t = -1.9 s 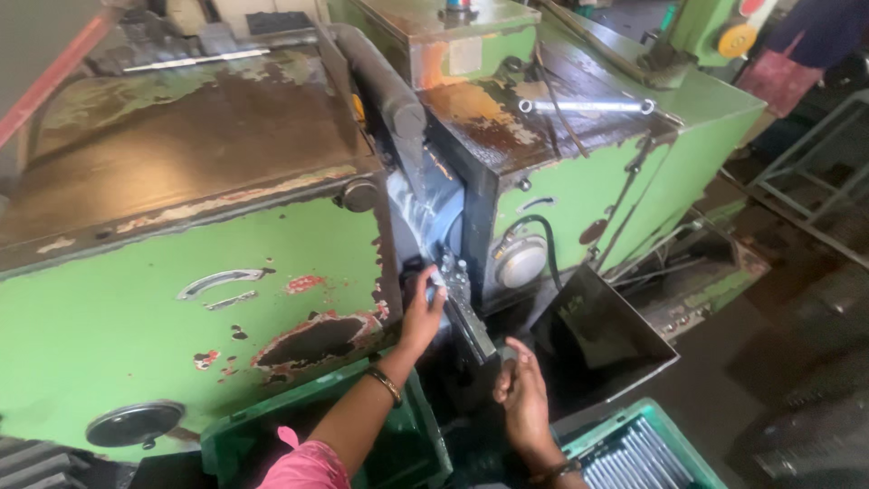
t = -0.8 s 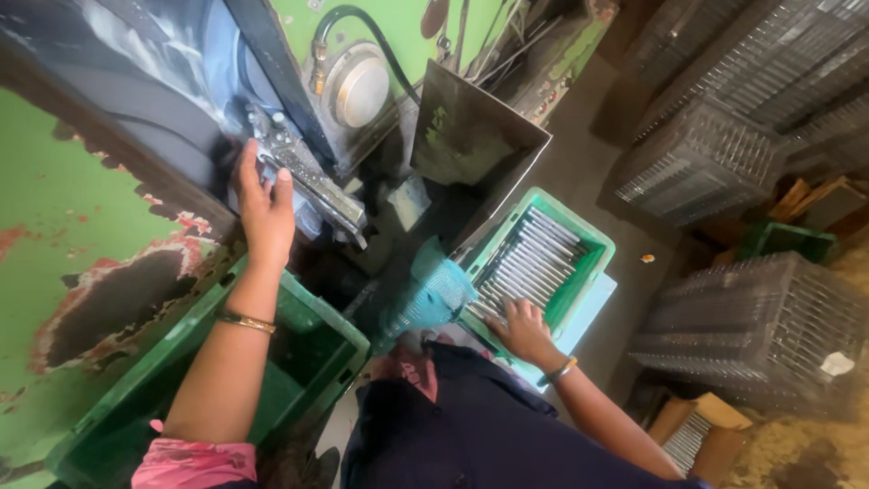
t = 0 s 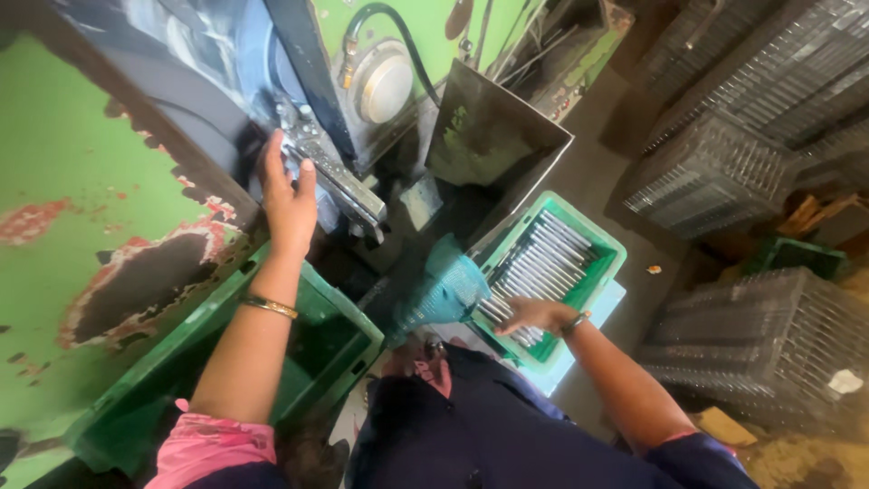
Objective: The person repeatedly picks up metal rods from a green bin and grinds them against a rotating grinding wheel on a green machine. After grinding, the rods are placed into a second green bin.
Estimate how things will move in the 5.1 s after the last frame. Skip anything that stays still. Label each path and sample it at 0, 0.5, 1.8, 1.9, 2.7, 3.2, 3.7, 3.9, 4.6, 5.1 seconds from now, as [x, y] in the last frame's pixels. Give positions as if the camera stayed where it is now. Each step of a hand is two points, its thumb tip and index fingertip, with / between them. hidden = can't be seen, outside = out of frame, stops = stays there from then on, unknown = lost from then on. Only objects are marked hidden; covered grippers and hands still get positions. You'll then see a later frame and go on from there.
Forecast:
bunch of metal rods: [521, 312] [527, 297] [423, 217] [422, 216] [433, 229] [440, 229] [437, 230] [437, 228] [430, 225] [441, 229]
metal rod: hidden hidden [397, 240] [384, 233] [322, 179] [312, 167] [304, 167] [303, 166] hidden hidden
metal rod: hidden hidden hidden hidden hidden hidden hidden hidden [351, 207] [326, 182]
left hand: [308, 164]/[278, 133] [313, 163]/[283, 131] [409, 254]/[372, 222] [425, 269]/[382, 235] [349, 198]/[305, 166] [335, 183]/[297, 149] [320, 175]/[295, 149] [314, 170]/[289, 148] [385, 234]/[339, 201] [353, 201]/[307, 167]
right hand: [496, 334]/[509, 299] [516, 301]/[513, 290] [409, 229]/[400, 228] [409, 231]/[398, 230] [420, 224]/[415, 223] [428, 223]/[423, 219] [429, 223]/[422, 222] [428, 228]/[423, 229] [421, 222]/[415, 223] [424, 223]/[412, 221]

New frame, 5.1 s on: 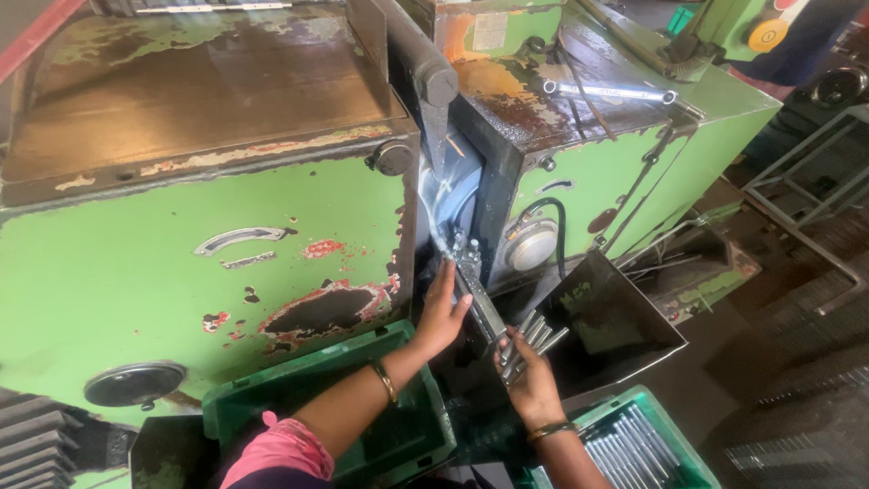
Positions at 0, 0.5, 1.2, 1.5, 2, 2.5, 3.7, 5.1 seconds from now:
metal rod: [456, 276] [453, 267] [448, 260] hidden hidden hidden hidden hidden
metal rod: hidden hidden hidden [495, 333] [466, 297] [458, 278] [450, 262] hidden
left hand: [469, 297]/[448, 260] [464, 286]/[445, 252] [457, 272]/[444, 244] [461, 288]/[443, 260] [481, 319]/[458, 283] [473, 301]/[450, 263] [460, 276]/[445, 245] [473, 304]/[451, 266]

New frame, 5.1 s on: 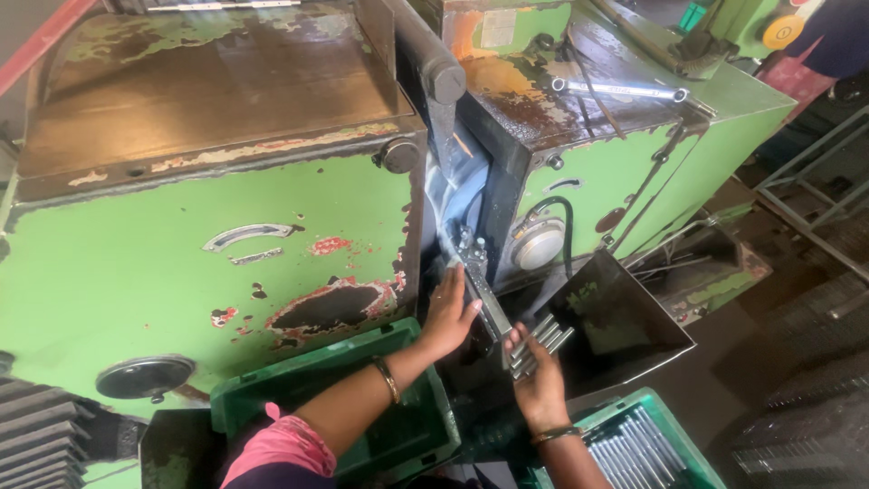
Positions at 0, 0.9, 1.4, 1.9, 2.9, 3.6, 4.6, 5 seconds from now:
bunch of metal rods: [538, 345] [539, 344] [538, 348] [525, 341] [535, 344] [536, 346] [521, 338] [526, 343]
metal rod: [467, 283] [459, 263] [455, 256] hidden hidden hidden hidden hidden
metal rod: hidden hidden hidden [499, 341] [462, 279] [456, 263] hidden hidden
metal rod: hidden hidden hidden hidden hidden hidden [497, 337] [477, 311]
left hand: [478, 303]/[457, 264] [470, 282]/[451, 244] [463, 271]/[449, 241] [488, 338]/[466, 301] [475, 299]/[452, 260] [468, 284]/[447, 247] [494, 356]/[479, 319] [495, 338]/[473, 298]
right hand: [532, 337]/[521, 328] [538, 337]/[526, 332] [542, 337]/[527, 335] [519, 342]/[509, 338] [527, 343]/[530, 329] [531, 340]/[531, 335] [514, 343]/[503, 325] [527, 338]/[516, 327]

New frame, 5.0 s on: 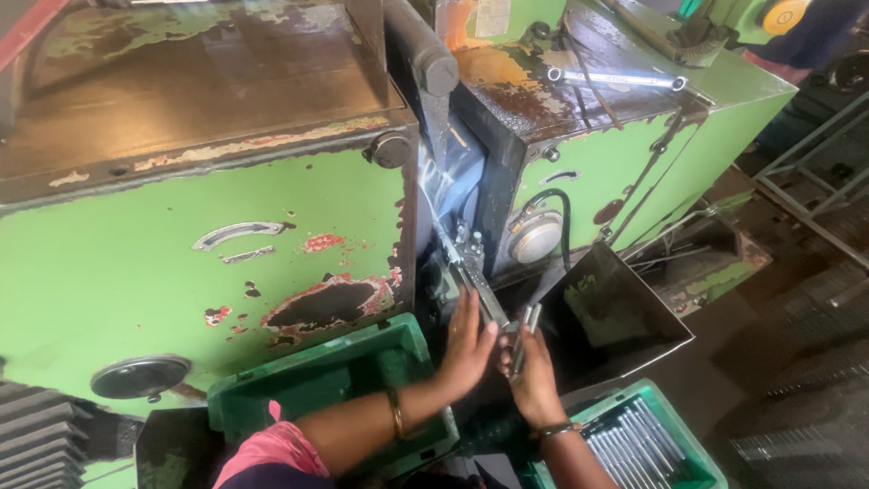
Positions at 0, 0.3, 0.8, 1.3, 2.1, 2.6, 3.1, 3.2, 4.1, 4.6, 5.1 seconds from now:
metal rod: [477, 302] [469, 284] [458, 268] [453, 257] [446, 246] hidden hidden hidden hidden hidden hidden
metal rod: hidden hidden hidden hidden hidden [492, 324] [467, 276] [466, 272] [452, 256] [450, 248] hidden
metal rod: hidden hidden hidden hidden hidden [515, 319] [531, 325] [531, 325] [525, 330] [524, 328] [500, 333]
left hand: [495, 328]/[472, 289] [483, 310]/[461, 269] [470, 290]/[449, 251] [466, 278]/[446, 240] [456, 257]/[444, 229] [507, 363]/[484, 317] [479, 295]/[458, 258] [477, 292]/[457, 254] [463, 273]/[446, 239] [457, 260]/[447, 234] [496, 350]/[479, 312]
right hand: [527, 329]/[515, 318] [531, 332]/[528, 323] [531, 333]/[533, 320] [534, 331]/[523, 319] [526, 332]/[516, 316] [521, 328]/[505, 318] [528, 328]/[523, 313] [527, 328]/[523, 314] [537, 327]/[521, 320] [536, 328]/[522, 308] [511, 338]/[509, 308]

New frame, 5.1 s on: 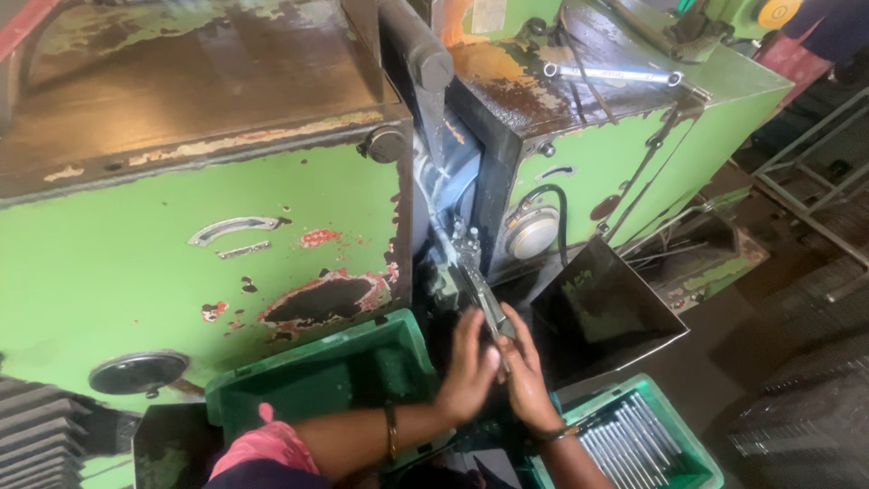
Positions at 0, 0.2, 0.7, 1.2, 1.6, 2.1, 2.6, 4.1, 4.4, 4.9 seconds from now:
metal rod: [494, 333] [486, 326] [464, 289] [451, 264] [449, 252] [446, 245] [444, 241] hidden hidden hidden
left hand: [491, 349]/[473, 312] [504, 362]/[480, 320] [478, 316]/[451, 271] [464, 283]/[440, 245] [462, 271]/[440, 236] [455, 258]/[442, 229] [451, 254]/[437, 229] [469, 274]/[457, 238] stops
right hand: [505, 338]/[503, 307] [519, 332]/[506, 310] [533, 324]/[511, 308] [535, 323]/[508, 310] [538, 321]/[510, 309] [538, 319]/[510, 309] [536, 321]/[510, 308] [592, 402]/[637, 383] stops

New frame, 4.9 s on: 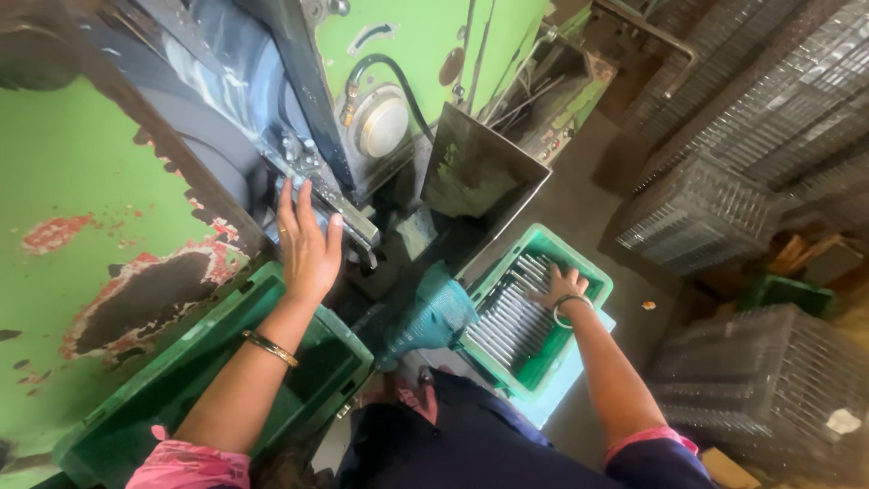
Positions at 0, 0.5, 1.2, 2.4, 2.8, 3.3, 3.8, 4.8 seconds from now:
bunch of metal rods: [538, 276] [537, 277] [538, 281] [506, 325] [515, 335] [525, 342] [515, 327] [472, 291]
right hand: [523, 299]/[554, 263] [525, 300]/[556, 264] [532, 302]/[554, 270] [496, 336]/[496, 342] [508, 343]/[507, 347] [519, 349]/[518, 356] [505, 323]/[504, 330] [470, 310]/[453, 313]

